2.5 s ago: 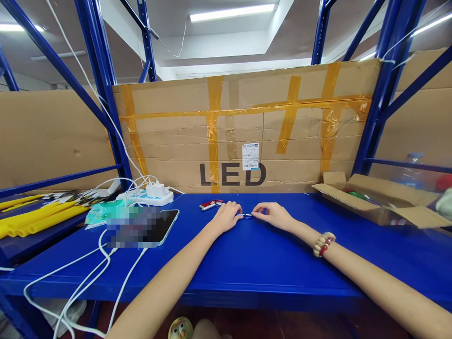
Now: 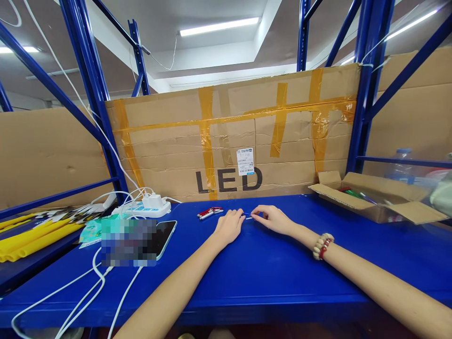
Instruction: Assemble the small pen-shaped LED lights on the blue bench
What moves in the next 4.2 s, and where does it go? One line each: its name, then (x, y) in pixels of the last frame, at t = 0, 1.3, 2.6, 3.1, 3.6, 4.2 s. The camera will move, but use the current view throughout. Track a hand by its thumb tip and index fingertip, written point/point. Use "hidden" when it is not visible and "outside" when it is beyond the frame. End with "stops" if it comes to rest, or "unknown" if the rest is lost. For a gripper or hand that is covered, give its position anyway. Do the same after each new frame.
right hand: (253, 216)/(251, 217) (250, 223)/(248, 223) (248, 224)/(245, 219) (247, 226)/(249, 226) (248, 224)/(251, 227) (249, 219)/(250, 222)

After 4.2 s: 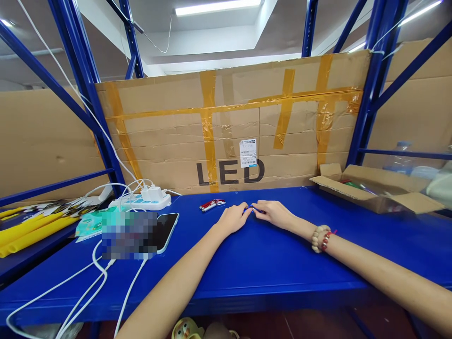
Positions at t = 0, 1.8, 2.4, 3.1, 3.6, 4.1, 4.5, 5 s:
blue pen light barrel: (250, 209) (252, 204) (242, 198) (251, 206) (253, 209) (251, 206) (252, 205) (249, 208)
short blue pen light end piece: hidden (255, 197) (265, 196) (273, 202) hidden hidden hidden hidden
left hand: (251, 209)/(248, 211) (251, 203)/(253, 208) (244, 199)/(244, 199) (254, 210)/(251, 206) (254, 211)/(251, 206) (253, 209)/(250, 204) (252, 210)/(249, 206) (251, 210)/(249, 208)
right hand: (254, 210)/(254, 213) (258, 200)/(251, 197) (264, 199)/(261, 198) (277, 204)/(272, 201) (261, 197)/(259, 203) (255, 202)/(255, 206) (257, 202)/(253, 204) (261, 199)/(259, 199)

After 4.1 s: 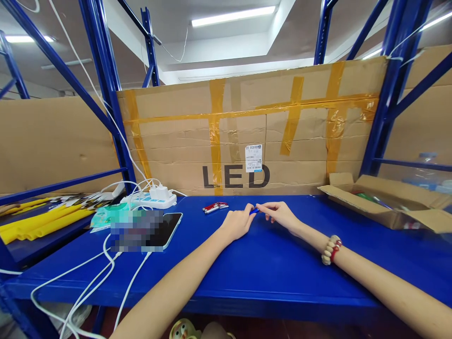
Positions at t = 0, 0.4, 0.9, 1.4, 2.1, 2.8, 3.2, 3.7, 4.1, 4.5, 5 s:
blue pen light barrel: (253, 211) (254, 210) (251, 213) (252, 220) (247, 216) (247, 217) (244, 219) (251, 221) (250, 220) stops
left hand: (255, 214)/(252, 209) (253, 215)/(251, 211) (253, 215)/(251, 213) (251, 218)/(253, 219) (243, 216)/(250, 215) (246, 216)/(247, 212) (230, 208)/(227, 205) (249, 216)/(244, 216) (248, 221)/(245, 221) (246, 218)/(246, 220) (246, 217)/(250, 216)
right hand: (256, 207)/(256, 211) (258, 208)/(254, 210) (263, 204)/(261, 205) (262, 216)/(261, 217) (259, 225)/(258, 220) (263, 216)/(257, 219) (263, 217)/(257, 218) (263, 213)/(257, 213) (257, 223)/(256, 225) (259, 221)/(254, 222) (260, 218)/(255, 219)

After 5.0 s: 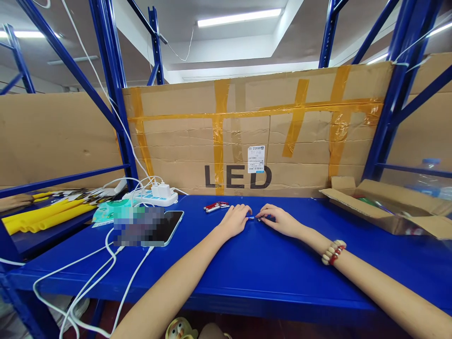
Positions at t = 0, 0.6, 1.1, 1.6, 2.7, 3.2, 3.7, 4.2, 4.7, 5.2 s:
left hand: (248, 217)/(252, 216) (223, 210)/(219, 204) (223, 210)/(219, 205) (226, 211)/(222, 205) (231, 204)/(234, 199) (233, 206)/(235, 200) (235, 206)/(235, 202) (234, 206)/(235, 203) (234, 207)/(235, 204) (230, 209)/(225, 203)
right hand: (261, 218)/(256, 219) (261, 219)/(256, 220) (260, 219)/(256, 220) (263, 218)/(257, 217) (265, 216)/(258, 214) (265, 216)/(258, 214) (263, 200)/(269, 214) (263, 205)/(259, 211) (258, 220)/(254, 227) (258, 223)/(252, 217)

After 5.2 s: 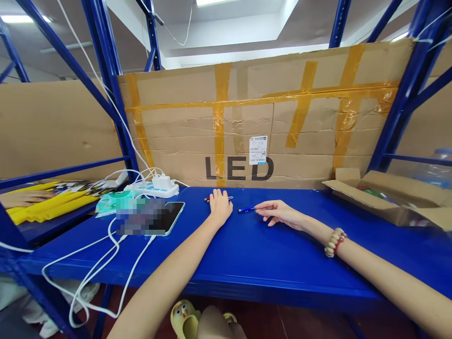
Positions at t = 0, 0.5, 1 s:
right hand: (258, 213)/(253, 208) (267, 199)/(263, 195) (267, 200)/(262, 196)

